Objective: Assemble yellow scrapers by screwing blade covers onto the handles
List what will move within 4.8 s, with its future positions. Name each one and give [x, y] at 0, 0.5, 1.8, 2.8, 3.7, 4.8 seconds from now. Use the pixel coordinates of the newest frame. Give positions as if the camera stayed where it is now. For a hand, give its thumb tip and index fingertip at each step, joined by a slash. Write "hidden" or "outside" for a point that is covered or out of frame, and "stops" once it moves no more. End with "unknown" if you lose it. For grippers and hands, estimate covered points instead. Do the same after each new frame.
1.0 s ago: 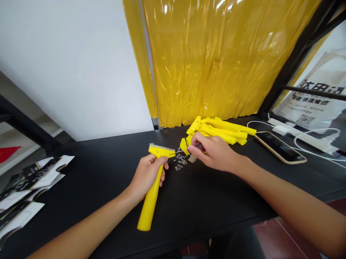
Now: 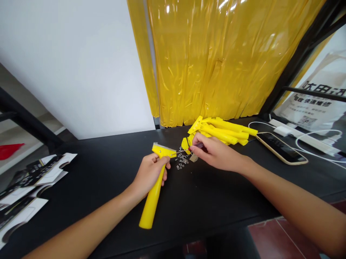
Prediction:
yellow scraper with blade: [155, 184] [155, 184] [156, 185] [153, 184] [122, 162] [114, 161]
small screwdriver: [192, 147] [192, 148] [190, 147] [190, 149] [211, 110] [214, 126]
left hand: [171, 157]/[169, 167] [171, 158]/[169, 167] [170, 157]/[167, 167] [169, 157]/[165, 168] [142, 149]/[133, 142] [159, 146]/[159, 136]
right hand: [192, 149]/[196, 151] [192, 147]/[197, 151] [191, 147]/[193, 147] [189, 146]/[198, 158] [216, 115]/[215, 116] [204, 134]/[209, 130]

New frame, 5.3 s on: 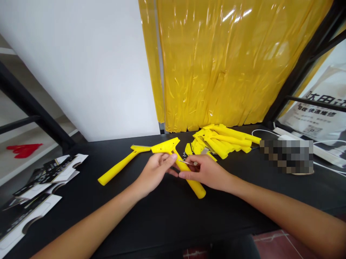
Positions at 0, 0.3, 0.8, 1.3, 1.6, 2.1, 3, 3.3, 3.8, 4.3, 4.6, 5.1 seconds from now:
small screwdriver: [190, 165] [205, 149] [199, 150] [192, 155] [192, 160] [190, 160] [196, 154] [190, 162] [191, 163] [191, 164] [192, 164] [197, 150]
yellow scraper handle: [182, 165] [165, 178] [161, 184] [161, 189] [161, 193] [159, 193] [160, 194] [160, 194] [159, 194] [159, 195] [158, 194] [157, 192]
metal scraper blade: [204, 153] [204, 153] [195, 152] [187, 161] [187, 164] [187, 165] [194, 157] [189, 158] [187, 165] [187, 168] [187, 168] [185, 165]
left hand: [178, 155]/[179, 157] [172, 154]/[176, 157] [176, 161]/[177, 166] [184, 166]/[182, 176] [186, 170]/[183, 180] [185, 167]/[180, 181] [186, 169]/[181, 180] [187, 170]/[180, 181] [187, 170]/[181, 181] [187, 170]/[180, 181] [187, 170]/[178, 184] [184, 166]/[175, 182]
right hand: [178, 178]/[187, 175] [198, 159]/[195, 155] [200, 155]/[200, 156] [186, 167]/[191, 166] [184, 172]/[191, 169] [185, 166]/[185, 167] [189, 159]/[196, 162] [186, 165]/[195, 167] [184, 168]/[184, 160] [184, 174]/[185, 168] [184, 173]/[184, 167] [188, 156]/[188, 155]

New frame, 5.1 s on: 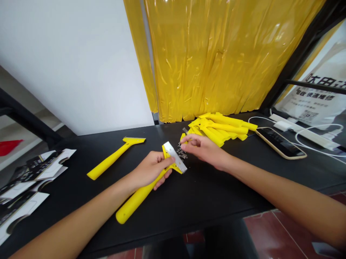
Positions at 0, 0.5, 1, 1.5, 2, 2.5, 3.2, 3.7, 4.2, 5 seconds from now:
small screwdriver: [191, 140] [197, 139] [195, 139] [196, 136] [201, 134] [187, 148] [184, 152] [186, 152] [195, 143] [192, 147]
yellow blade cover: hidden hidden hidden [194, 143] [196, 145] [179, 156] [174, 160] [176, 163] stops
left hand: [178, 158]/[169, 174] [176, 157]/[168, 174] [176, 158]/[169, 174] [177, 159]/[169, 174] [177, 158]/[169, 174] [176, 158]/[170, 171] [171, 157]/[168, 173] [178, 166]/[169, 178] stops
right hand: [182, 147]/[182, 146] [191, 144]/[190, 140] [190, 142]/[194, 137] [195, 141]/[196, 138] [198, 141]/[198, 136] [177, 158]/[180, 155] [173, 161]/[178, 160] [173, 159]/[181, 165] [187, 148]/[186, 149] [185, 154]/[185, 155]

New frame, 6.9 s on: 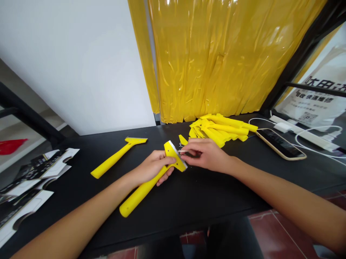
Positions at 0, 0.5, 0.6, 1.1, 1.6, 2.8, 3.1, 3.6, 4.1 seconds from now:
small screwdriver: [189, 152] [183, 165] [183, 166] [182, 159] [186, 154] [189, 143] [189, 143] [196, 148] [198, 140]
yellow scraper handle: [152, 181] [153, 180] [153, 180] [153, 180] [152, 181] [158, 168] [157, 170] [148, 166] [154, 168]
metal scraper blade: [178, 154] [174, 148] [174, 148] [174, 148] [177, 151] [189, 153] [188, 153] [163, 133] [174, 140]
yellow blade cover: [175, 156] [172, 153] [172, 153] [173, 153] [175, 157] [184, 152] [182, 153] [162, 139] [172, 145]
left hand: [179, 159]/[174, 168] [178, 158]/[172, 168] [178, 158]/[172, 168] [177, 157]/[174, 167] [177, 159]/[175, 168] [175, 166]/[186, 156] [173, 167]/[184, 162] [162, 138]/[157, 142] [170, 146]/[168, 144]
right hand: [183, 157]/[182, 156] [182, 164]/[179, 165] [182, 163]/[179, 164] [180, 163]/[178, 166] [177, 167]/[181, 162] [183, 154]/[190, 153] [182, 153]/[189, 155] [194, 155]/[192, 153] [191, 147]/[191, 148]

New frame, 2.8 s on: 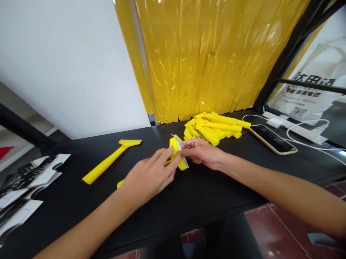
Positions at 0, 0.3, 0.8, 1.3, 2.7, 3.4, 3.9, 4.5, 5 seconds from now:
small screwdriver: [183, 144] [182, 144] [191, 148] [191, 141] [177, 151] [179, 141] [187, 131] [187, 142] [186, 141]
yellow scraper handle: [151, 171] [150, 173] [141, 170] [148, 171] [158, 185] [158, 185] [154, 180] [152, 179] [151, 177]
metal scraper blade: [183, 154] [181, 154] [156, 135] [167, 141] hidden [183, 155] [174, 147] [171, 145] [170, 145]
yellow blade cover: [177, 153] [176, 154] [155, 141] [165, 146] [181, 163] [180, 160] [172, 152] [169, 150] [168, 150]
left hand: [169, 168]/[180, 157] [167, 169]/[178, 163] [155, 140]/[150, 145] [163, 147]/[162, 146] [177, 162]/[178, 159] [177, 160]/[177, 160] [170, 152]/[169, 157] [167, 151]/[167, 154] [167, 151]/[167, 154]
right hand: [176, 155]/[184, 153] [175, 155]/[183, 156] [188, 155]/[186, 153] [184, 148]/[185, 148] [175, 156]/[173, 156] [176, 147]/[175, 145] [188, 137]/[189, 134] [187, 142]/[188, 144] [187, 140]/[189, 142]

